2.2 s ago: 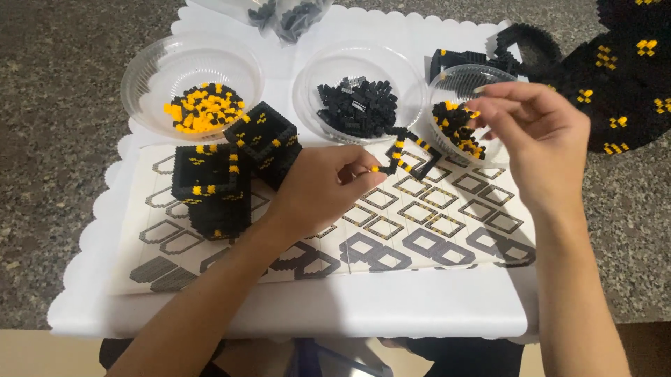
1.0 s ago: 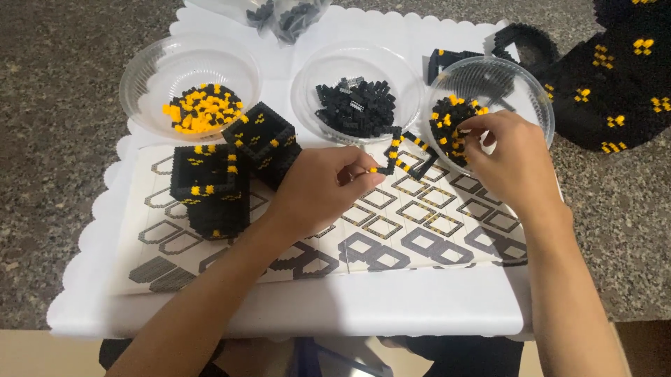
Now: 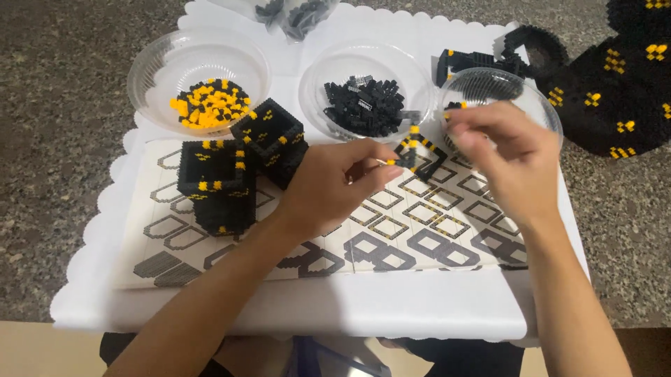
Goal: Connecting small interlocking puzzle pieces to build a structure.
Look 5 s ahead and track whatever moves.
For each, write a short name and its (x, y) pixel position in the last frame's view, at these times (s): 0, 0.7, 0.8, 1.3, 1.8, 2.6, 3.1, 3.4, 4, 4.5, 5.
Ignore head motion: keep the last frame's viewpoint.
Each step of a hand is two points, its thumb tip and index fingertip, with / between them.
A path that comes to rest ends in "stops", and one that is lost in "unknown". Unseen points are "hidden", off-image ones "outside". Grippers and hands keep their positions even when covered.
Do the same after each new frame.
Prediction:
C-shaped black and yellow block strip: (412, 141) (427, 148) (427, 148) (427, 143) (430, 140) (429, 139) (437, 133) (438, 132) (460, 118) (429, 137) (428, 141)
tiny black block: (449, 121) (395, 167) (395, 170) (379, 149) (378, 147) (380, 141) (380, 158) (378, 158) (377, 152) (394, 158) (398, 161)
left hand: (395, 172)/(392, 170) (400, 178)/(388, 164) (398, 175)/(388, 170) (379, 154)/(384, 146) (377, 154)/(382, 144) (375, 146)/(381, 140) (381, 162)/(389, 157) (382, 164)/(388, 153) (378, 158)/(384, 153) (390, 165)/(393, 153) (392, 165)/(398, 154)
right hand: (459, 131)/(454, 122) (416, 160)/(404, 161) (414, 160)/(403, 160) (421, 156)/(409, 147) (424, 159)/(413, 135) (426, 164)/(412, 139) (436, 149)/(422, 136) (436, 147)/(424, 139) (458, 131)/(453, 124) (426, 154)/(422, 145) (424, 156)/(414, 149)

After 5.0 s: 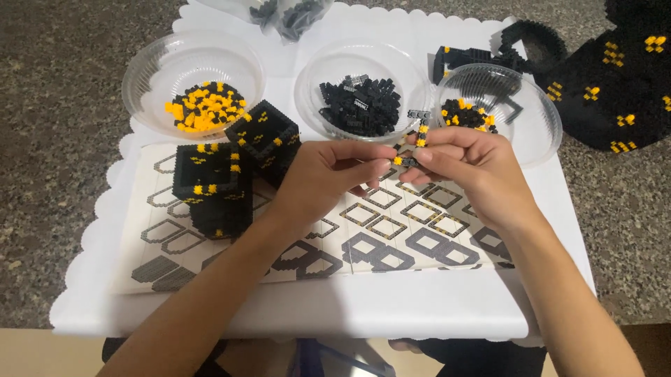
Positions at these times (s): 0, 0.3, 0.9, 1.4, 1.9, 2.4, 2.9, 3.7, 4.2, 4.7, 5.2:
C-shaped black and yellow block strip: (421, 140) (419, 141) (422, 141) (422, 147) (421, 154) (410, 157) (402, 164) (402, 169) (400, 178) (390, 178) (388, 176)
small white plastic hammer: hidden hidden hidden hidden hidden hidden (364, 167) (352, 152) (384, 165) (390, 178) (388, 191)
left hand: (386, 165)/(392, 154) (386, 164)/(395, 156) (391, 166)/(393, 161) (390, 177)/(396, 167) (389, 182)/(396, 172) (384, 178)/(390, 174) (363, 174)/(367, 162) (352, 167)/(355, 159) (369, 169)/(374, 172) (378, 179)/(378, 186) (380, 191)/(372, 203)
right hand: (419, 156)/(409, 149) (416, 158)/(406, 147) (418, 160)/(407, 146) (425, 165)/(412, 154) (423, 172)/(422, 167) (411, 173)/(410, 173) (405, 183)/(395, 143) (407, 186)/(407, 150) (402, 187)/(392, 156) (405, 190)/(390, 163) (401, 187)/(389, 162)

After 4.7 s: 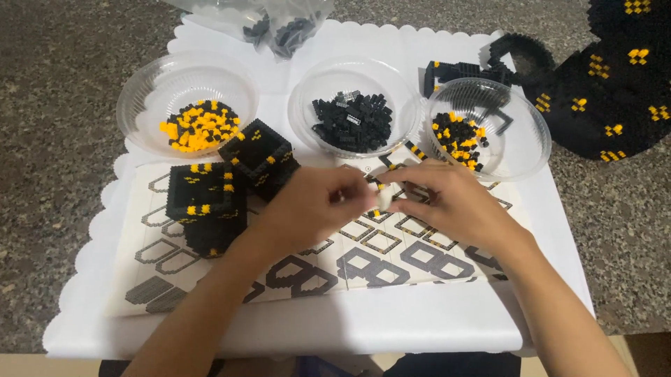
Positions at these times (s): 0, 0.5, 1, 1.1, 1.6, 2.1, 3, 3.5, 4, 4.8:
small white plastic hammer: (382, 197) (380, 211) (390, 195) (384, 208) (401, 201) (385, 202) (375, 202) (376, 166) (388, 192) (366, 220)
left hand: (370, 198)/(371, 205) (372, 210)/(365, 222) (375, 196)/(371, 209) (371, 204)/(362, 218) (386, 208)/(385, 215) (370, 200)/(360, 216) (371, 205)/(364, 214) (366, 173)/(369, 169) (369, 202)/(370, 208) (359, 218)/(353, 228)
right hand: (398, 207)/(383, 180) (394, 204)/(382, 180) (400, 206)/(383, 182) (397, 205)/(382, 182) (401, 203)/(385, 180) (397, 207)/(386, 182) (399, 208)/(385, 184) (392, 213)/(385, 167) (385, 221)/(379, 172) (388, 228)/(375, 177)

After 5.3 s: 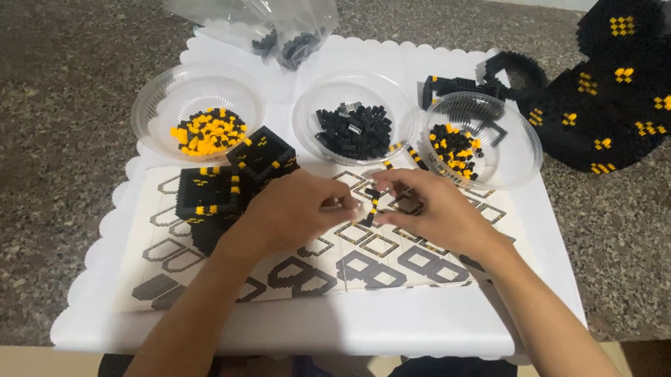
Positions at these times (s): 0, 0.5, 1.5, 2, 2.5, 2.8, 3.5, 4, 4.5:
C-shaped black and yellow block strip: (373, 208) (380, 210) (392, 187) (393, 176) (394, 174) (393, 169) (400, 166) (400, 166) (397, 159)
square black and yellow block frame: (404, 161) (404, 161) (404, 161) (406, 168) (403, 194) stops
small white plastic hammer: (354, 210) (363, 176) (372, 170) (372, 170) (372, 170) hidden hidden hidden hidden
left hand: (353, 209)/(348, 218) (340, 196)/(348, 183) (372, 198)/(370, 200) (370, 187)/(368, 182) (369, 187)/(369, 180) (368, 184)/(368, 178) (371, 190)/(374, 180) (374, 193)/(375, 179) (371, 181)/(373, 176)
right hand: (379, 222)/(375, 184) (367, 230)/(371, 192) (395, 177)/(399, 163) (402, 173)/(397, 172) (403, 175)/(392, 179) (396, 186)/(388, 178) (404, 185)/(395, 180) (404, 186)/(398, 178) (489, 119)/(490, 118)

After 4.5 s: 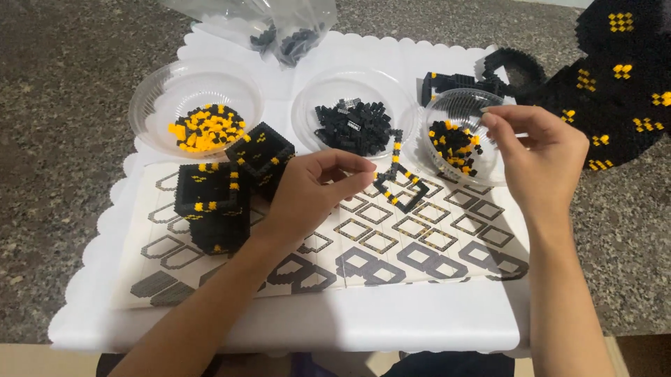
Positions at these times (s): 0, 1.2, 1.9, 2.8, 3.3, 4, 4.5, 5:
C-shaped black and yellow block strip: (396, 155) (398, 159) (400, 162) (403, 161) (403, 165) (494, 124) (498, 124) (474, 164)
tiny black block: hidden hidden (465, 138) (373, 160) (376, 182) hidden hidden hidden
left hand: (371, 177)/(372, 172) (373, 179)/(375, 174) (374, 182)/(375, 177) (376, 184)/(375, 174) (386, 193)/(380, 173) (377, 176)/(376, 167) stops
right hand: (488, 114)/(490, 113) (466, 159)/(459, 152) (471, 142)/(466, 135) (397, 202)/(380, 175) (394, 177)/(374, 175) (484, 131)/(487, 146) (481, 128)/(495, 136) (485, 171)/(472, 163)

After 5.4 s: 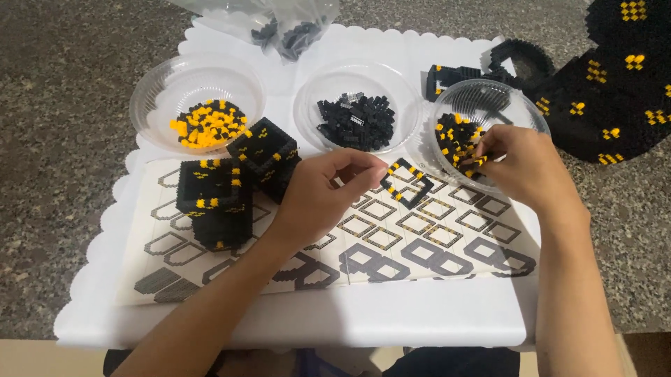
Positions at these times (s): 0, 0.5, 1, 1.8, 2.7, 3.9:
C-shaped black and yellow block strip: (477, 161) (480, 167) (500, 149) (438, 160) (421, 158) (413, 148)
tiny yellow block: hidden hidden (469, 144) (381, 169) (375, 157) (379, 165)
left hand: (380, 174)/(382, 171) (381, 175)/(384, 173) (380, 174)/(383, 178) (382, 173)/(388, 164) (369, 163)/(371, 150) (374, 170)/(376, 161)
right hand: (485, 167)/(480, 162) (505, 169)/(483, 165) (492, 159)/(506, 151) (409, 175)/(420, 174) (409, 173)/(394, 168) (407, 173)/(396, 176)

